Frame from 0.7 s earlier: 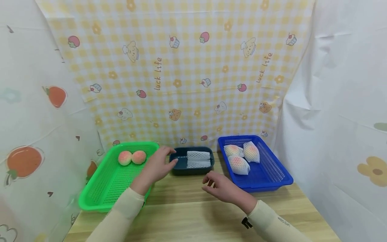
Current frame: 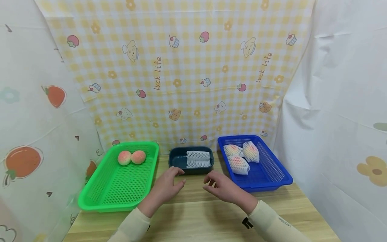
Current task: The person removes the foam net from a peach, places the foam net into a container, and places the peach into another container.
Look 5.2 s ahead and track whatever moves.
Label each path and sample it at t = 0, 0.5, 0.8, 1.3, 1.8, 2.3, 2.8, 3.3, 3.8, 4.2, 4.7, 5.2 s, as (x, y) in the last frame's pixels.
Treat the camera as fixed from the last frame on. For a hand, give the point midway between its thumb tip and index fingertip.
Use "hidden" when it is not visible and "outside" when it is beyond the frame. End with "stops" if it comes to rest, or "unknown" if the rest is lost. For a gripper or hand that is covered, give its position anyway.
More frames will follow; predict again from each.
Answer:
left hand: (182, 179) (191, 177) (203, 173) (220, 170) (231, 172) (238, 172) (239, 174) unknown
right hand: (202, 187) (207, 181) (218, 174) (237, 166) (241, 165) (242, 164) (240, 159) (234, 155) (232, 160) (229, 162) (229, 166) (232, 162)

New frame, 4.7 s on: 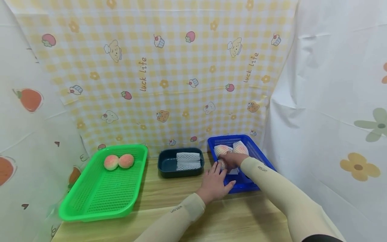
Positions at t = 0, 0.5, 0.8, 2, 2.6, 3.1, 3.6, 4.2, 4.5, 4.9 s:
pink and yellow peach: (224, 162) (225, 161) (226, 158) (221, 157) (202, 165) (188, 171) (183, 173) (183, 188) (182, 193) (182, 195)
white foam net: (225, 164) (226, 162) (227, 160) (222, 158) (202, 166) (188, 172) (183, 174) (184, 189) (183, 194) (182, 196)
left hand: (229, 176) (229, 176) (229, 177) (203, 176) (175, 172) (165, 172) (163, 171) (166, 173) stops
right hand: (220, 166) (222, 162) (223, 159) (219, 155) (202, 166) (189, 172) (183, 175) (182, 188) (181, 193) (180, 196)

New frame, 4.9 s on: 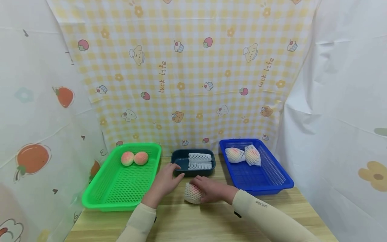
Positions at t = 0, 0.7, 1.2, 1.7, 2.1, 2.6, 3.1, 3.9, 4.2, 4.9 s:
pink and yellow peach: (194, 193) (196, 193) (196, 193) (196, 193) (197, 193) (196, 190) (199, 174) (197, 177) stops
white foam net: (195, 194) (197, 193) (197, 193) (197, 193) (197, 193) (196, 190) (199, 175) (198, 178) stops
left hand: (180, 173) (181, 175) (182, 176) (182, 178) (182, 178) (180, 177) (179, 176) (185, 176) (185, 177) (189, 181)
right hand: (192, 194) (193, 184) (200, 176) (198, 185) (194, 190) (194, 188) (197, 175) (194, 178) stops

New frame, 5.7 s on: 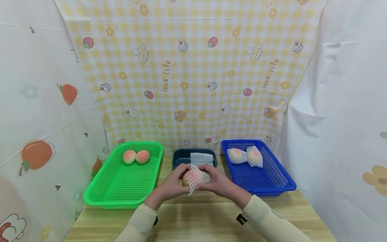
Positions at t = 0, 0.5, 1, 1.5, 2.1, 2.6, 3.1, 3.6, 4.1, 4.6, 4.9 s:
pink and yellow peach: (193, 178) (188, 178) (186, 177) (183, 176) (177, 175) (175, 174) (172, 172) stops
white foam net: (198, 178) (197, 176) (196, 175) (200, 174) (198, 163) (190, 151) (185, 145) (183, 145) (182, 159) (184, 162) (184, 163)
left hand: (191, 180) (189, 179) (188, 178) (185, 175) (179, 173) (176, 172) (174, 171) stops
right hand: (194, 178) (194, 180) (196, 181) (201, 178) (201, 163) (193, 152) (189, 146) (187, 146) (184, 161) (184, 166) (184, 166)

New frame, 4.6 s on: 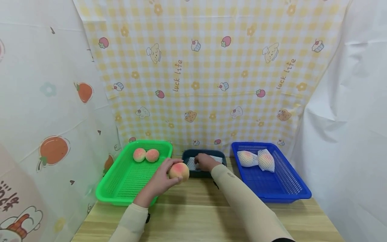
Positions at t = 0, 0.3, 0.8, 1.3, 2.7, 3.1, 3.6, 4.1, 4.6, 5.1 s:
pink and yellow peach: (179, 172) (179, 171) (178, 171) (179, 172) (182, 174) (167, 165) (151, 160) (139, 153) (135, 151) (134, 157)
left hand: (180, 171) (180, 170) (180, 169) (180, 169) (181, 171) (164, 163) (150, 157) (136, 148) (133, 147) (132, 153)
right hand: (193, 167) (193, 166) (195, 158) (202, 162) (208, 174) (210, 174) (210, 175) (211, 176) (211, 179) (210, 180)

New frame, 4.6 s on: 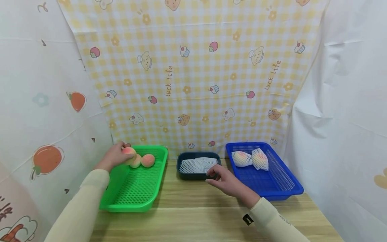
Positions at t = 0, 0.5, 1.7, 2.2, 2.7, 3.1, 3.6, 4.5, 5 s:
pink and yellow peach: (128, 155) (127, 162) (129, 170) stops
left hand: (128, 152) (126, 158) (127, 171) (127, 171) (127, 167) (142, 154) (179, 167) (197, 179) (211, 177)
right hand: (205, 179) (204, 181) (204, 181) (203, 183) (204, 184) (204, 183) (206, 183) (208, 183) (225, 175)

